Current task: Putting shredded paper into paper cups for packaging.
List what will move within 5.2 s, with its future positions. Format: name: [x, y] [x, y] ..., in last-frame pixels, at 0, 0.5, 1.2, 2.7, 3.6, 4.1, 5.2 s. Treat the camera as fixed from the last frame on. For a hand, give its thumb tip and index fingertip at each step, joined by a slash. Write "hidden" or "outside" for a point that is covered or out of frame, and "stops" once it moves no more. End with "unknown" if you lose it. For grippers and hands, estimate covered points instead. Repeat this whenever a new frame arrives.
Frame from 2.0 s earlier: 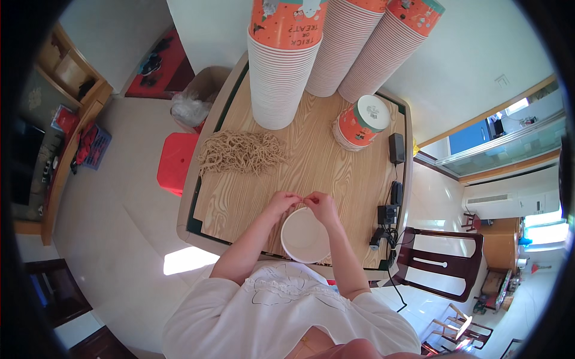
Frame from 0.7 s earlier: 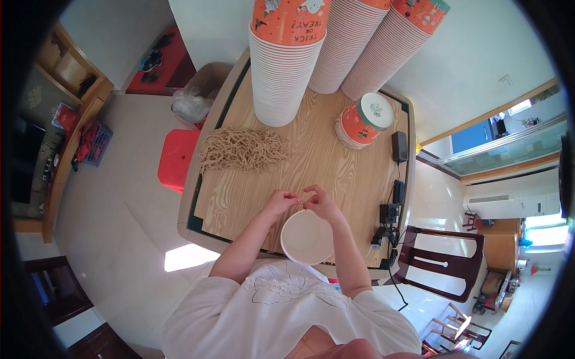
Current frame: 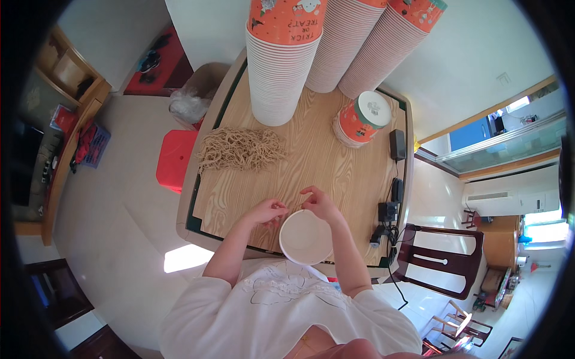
left hand: [287, 209]/[285, 208] [295, 204]/[297, 205] [295, 202]/[296, 202] [295, 204]/[297, 201] [294, 201]/[295, 201] [293, 203]/[293, 201] [295, 219]/[296, 218]
right hand: [304, 205]/[302, 193] [305, 206]/[303, 196] [302, 203]/[302, 197] [302, 204]/[302, 208] [299, 204]/[301, 209] [300, 203]/[301, 209] [308, 211]/[306, 214]

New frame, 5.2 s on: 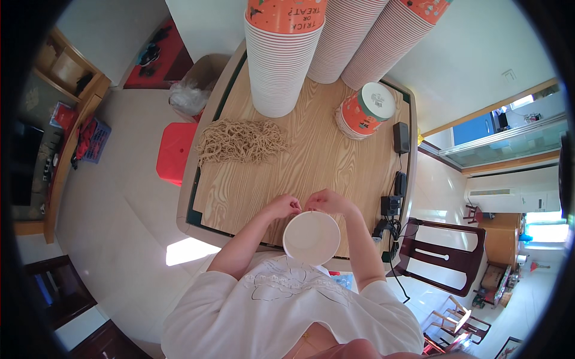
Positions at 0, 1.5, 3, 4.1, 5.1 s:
paper bucket with white interior: [312, 238] [300, 226] [294, 209] stops
thin tan paper cord: [305, 209] [302, 195] [306, 196] [289, 198] [311, 192]
left hand: [297, 212]/[298, 211] [292, 194]/[295, 190] [295, 179]/[296, 178] [284, 201]/[284, 195] [310, 196]/[310, 194]
right hand: [310, 205]/[308, 207] [321, 195]/[318, 179] [316, 196]/[315, 193] [285, 208]/[291, 203] [315, 193]/[315, 192]

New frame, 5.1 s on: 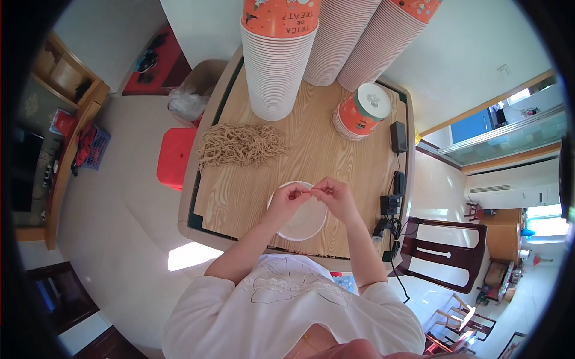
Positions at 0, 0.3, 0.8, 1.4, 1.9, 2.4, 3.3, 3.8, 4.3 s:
right hand: [314, 193]/[314, 192] [313, 191]/[318, 198] [313, 195]/[313, 196] [315, 192]/[316, 195] [314, 194]/[314, 198] [313, 197]/[312, 193] [328, 184]/[328, 191] [322, 184]/[319, 184] unknown

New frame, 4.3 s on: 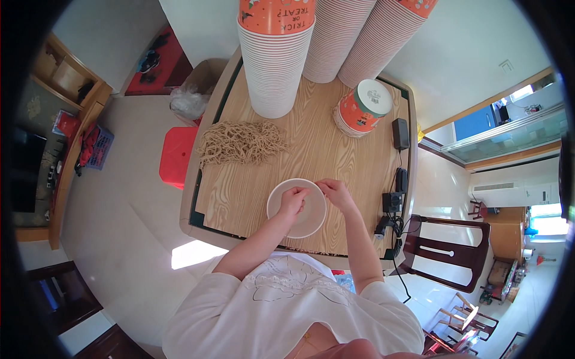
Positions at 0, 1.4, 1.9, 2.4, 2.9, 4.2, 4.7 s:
paper bucket with white interior: [296, 208] [286, 199] [286, 197] [288, 196] [311, 221] stops
thin tan paper cord: [313, 186] [314, 189] [314, 187] [317, 188] [312, 199] [309, 216] [308, 217]
left hand: [309, 190]/[308, 193] [310, 190]/[310, 192] [310, 190]/[312, 190] [310, 192]/[310, 180] [307, 195]/[304, 192] [304, 194]/[311, 192] [309, 196]/[312, 192]

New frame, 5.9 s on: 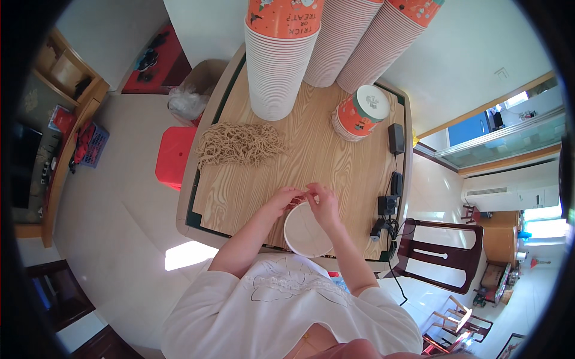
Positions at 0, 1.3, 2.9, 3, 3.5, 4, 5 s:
paper bucket with white interior: [310, 229] [310, 229] [311, 230] [311, 230] [310, 230] [308, 232] [300, 238]
thin tan paper cord: [305, 221] [305, 221] [305, 221] [306, 221] [305, 222] [299, 216] [299, 231]
left hand: [302, 192]/[303, 194] [302, 191]/[303, 192] [302, 194]/[302, 193] [302, 194]/[302, 193] [300, 194]/[301, 194] [298, 196]/[299, 192] [298, 204]/[299, 201]
right hand: [310, 195]/[311, 188] [311, 195]/[312, 185] [308, 197]/[309, 189] [308, 197]/[308, 190] [309, 195]/[309, 194] [305, 200]/[305, 196] [303, 203]/[305, 202]

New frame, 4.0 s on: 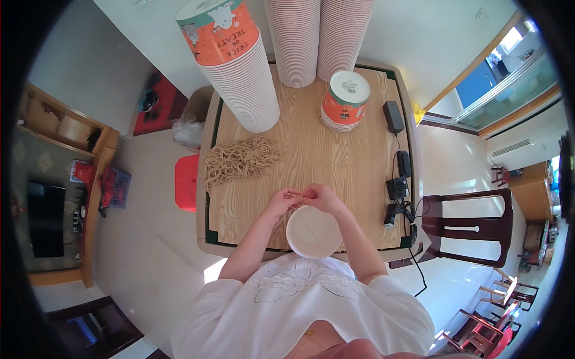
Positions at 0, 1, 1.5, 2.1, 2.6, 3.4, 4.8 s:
thin tan paper cord: [304, 217] [306, 232] [307, 230] [309, 236] [308, 234] [306, 226] [307, 232]
left hand: [299, 198]/[300, 194] [300, 206]/[301, 203] [298, 204]/[299, 202] [295, 201]/[297, 201] [289, 203]/[290, 204] [299, 205]/[300, 200] [301, 202]/[300, 205]

